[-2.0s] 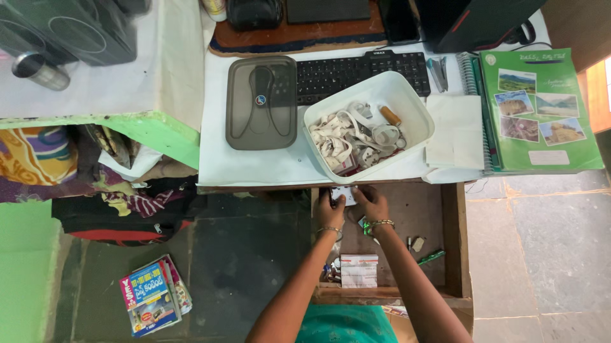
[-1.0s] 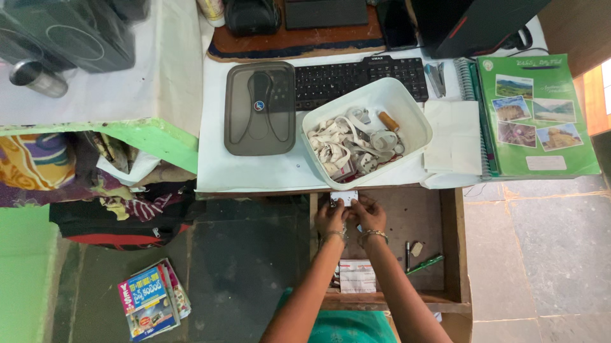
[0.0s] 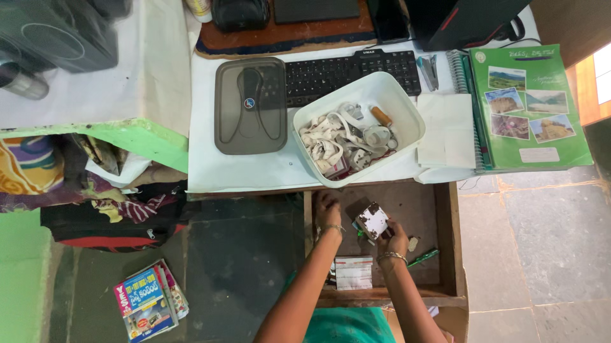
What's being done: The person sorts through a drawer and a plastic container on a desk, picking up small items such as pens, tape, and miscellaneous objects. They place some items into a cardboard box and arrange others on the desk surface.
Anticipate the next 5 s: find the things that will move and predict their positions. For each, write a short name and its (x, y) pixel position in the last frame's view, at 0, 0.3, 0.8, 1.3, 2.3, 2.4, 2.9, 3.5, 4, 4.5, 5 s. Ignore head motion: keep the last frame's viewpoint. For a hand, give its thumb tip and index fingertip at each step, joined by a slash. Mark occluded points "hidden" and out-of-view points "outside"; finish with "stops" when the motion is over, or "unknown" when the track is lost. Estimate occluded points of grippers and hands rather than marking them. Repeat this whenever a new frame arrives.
small worn white and brown box: (372, 221) (375, 219) (390, 218) (411, 216) (423, 184) (422, 184) (397, 206) (327, 203) (319, 199) stops
left hand: (337, 205)/(328, 192) (344, 198)/(340, 184) (341, 193)/(338, 184) (364, 198)/(364, 184) (384, 189)/(385, 175) (383, 191)/(383, 177) (357, 208)/(357, 196) (329, 215)/(322, 205) (322, 206)/(320, 198) (317, 204)/(321, 206) (318, 209)/(313, 199)
right hand: (392, 222)/(387, 217) (394, 220)/(388, 215) (407, 224)/(403, 216) (426, 227)/(424, 217) (434, 190)/(435, 188) (435, 190)/(434, 187) (411, 214)/(410, 213) (334, 210)/(338, 205) (328, 209)/(331, 201) (322, 204)/(324, 197) (320, 202)/(325, 195)

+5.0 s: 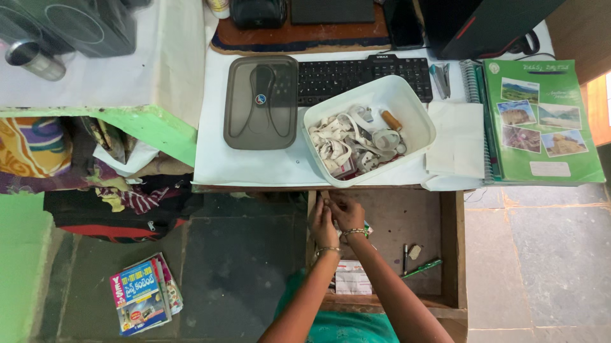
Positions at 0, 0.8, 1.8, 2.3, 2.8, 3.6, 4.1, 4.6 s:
left hand: (326, 208)/(321, 198) (336, 212)/(328, 198) (336, 222)/(326, 200) (339, 221)/(323, 201) (340, 210)/(325, 190) (349, 214)/(341, 196) (357, 257)/(358, 225) (383, 258)/(391, 232)
right hand: (329, 201)/(334, 195) (336, 204)/(334, 202) (417, 246)/(415, 241) (387, 227)/(384, 222) (374, 224)/(373, 223) (391, 230)/(391, 224) (437, 268)/(447, 239) (431, 268)/(422, 247)

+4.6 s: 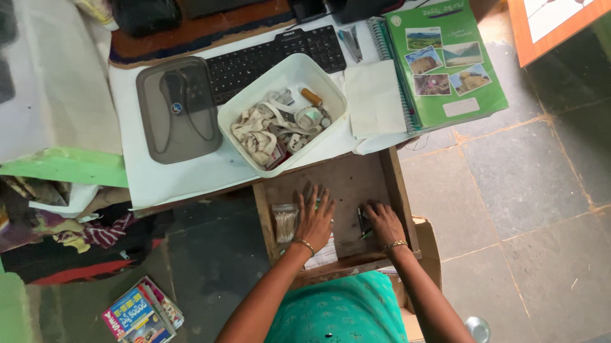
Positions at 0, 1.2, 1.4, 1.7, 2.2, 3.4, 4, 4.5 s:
clear bag of cotton swabs: (284, 223) hidden hidden (288, 217) (288, 219) (331, 190) stops
white printed paper packet: (323, 253) (323, 253) (323, 253) (323, 253) (323, 253) (314, 244) (296, 185) (286, 185)
left hand: (332, 225)/(333, 200) (302, 205)/(311, 190) (295, 235)/(295, 191) (286, 239)/(298, 197) (287, 229)/(296, 201) (311, 235)/(309, 225) (285, 191)/(280, 186) (290, 219)/(297, 196)
right hand: (376, 221)/(365, 205) (377, 210)/(380, 207) (376, 216)/(379, 213) (359, 225)/(361, 221) (338, 245)/(341, 240) (352, 247)/(349, 243) (344, 242)/(343, 238) (332, 241)/(334, 234)

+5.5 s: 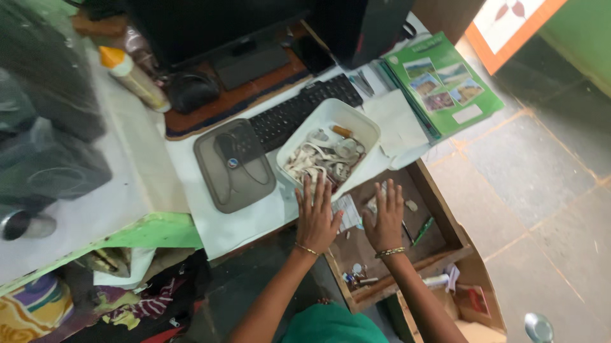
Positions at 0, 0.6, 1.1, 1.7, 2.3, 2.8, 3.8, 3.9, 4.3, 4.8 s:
left hand: (342, 212)/(326, 181) (319, 201)/(293, 178) (321, 202)/(295, 177) (308, 159)/(310, 148) (299, 163)/(301, 162) (298, 162)/(297, 162) (293, 161)/(300, 121) (294, 165)/(301, 123) (291, 159)/(303, 125) (295, 154)/(299, 122)
right hand: (365, 212)/(378, 184) (355, 220)/(338, 194) (363, 220)/(340, 194) (349, 219)/(329, 196) (336, 175)/(332, 162) (317, 188)/(304, 172) (303, 164)/(318, 155) (306, 162)/(323, 154) (348, 153)/(327, 164) (350, 156)/(324, 157)

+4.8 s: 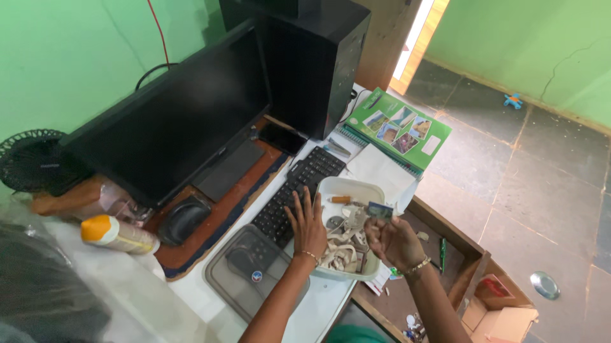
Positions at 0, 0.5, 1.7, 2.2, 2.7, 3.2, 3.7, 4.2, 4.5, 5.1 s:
small flat blue and white packet: (380, 211) (397, 203) (393, 157) (366, 136) (348, 141) (351, 128) stops
tangled white cloth tape: (340, 252) (340, 252) (340, 252) (340, 252) (340, 252) (340, 252) (340, 252) (345, 243) (345, 227) (354, 200)
left hand: (321, 223)/(316, 193) (325, 224)/(317, 194) (366, 156)/(361, 141) (358, 168)/(344, 150) (359, 166)/(344, 150) (359, 169)/(345, 153) (368, 192)/(372, 177) (348, 248)/(349, 227) (348, 217)/(345, 209) (353, 198)/(353, 180)
right hand: (393, 214)/(364, 222) (408, 204)/(385, 201) (404, 165)/(398, 169) (374, 140)/(373, 143) (354, 144)/(356, 143) (379, 158)/(375, 155) (382, 204)/(386, 178) (382, 210)/(387, 186) stops

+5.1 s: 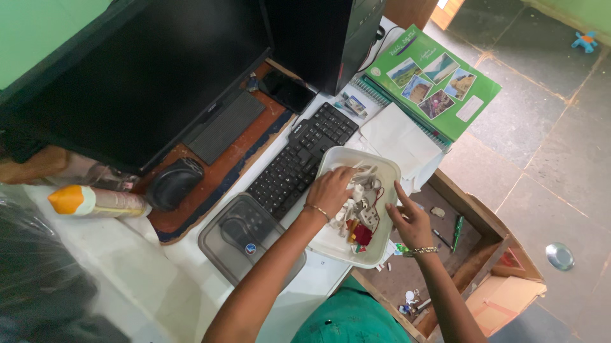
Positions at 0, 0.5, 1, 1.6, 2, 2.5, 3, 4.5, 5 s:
tangled white cloth tape: (350, 195) (341, 189) (341, 189) (342, 185) (344, 189) (344, 192) (345, 197) stops
left hand: (350, 192)/(353, 170) (364, 250)/(375, 223) (337, 251)/(336, 246) (361, 217)/(368, 214) (355, 222)/(361, 197) (360, 239)/(363, 233) (368, 224)/(366, 214) (375, 193)/(374, 185) (341, 181)/(340, 181)

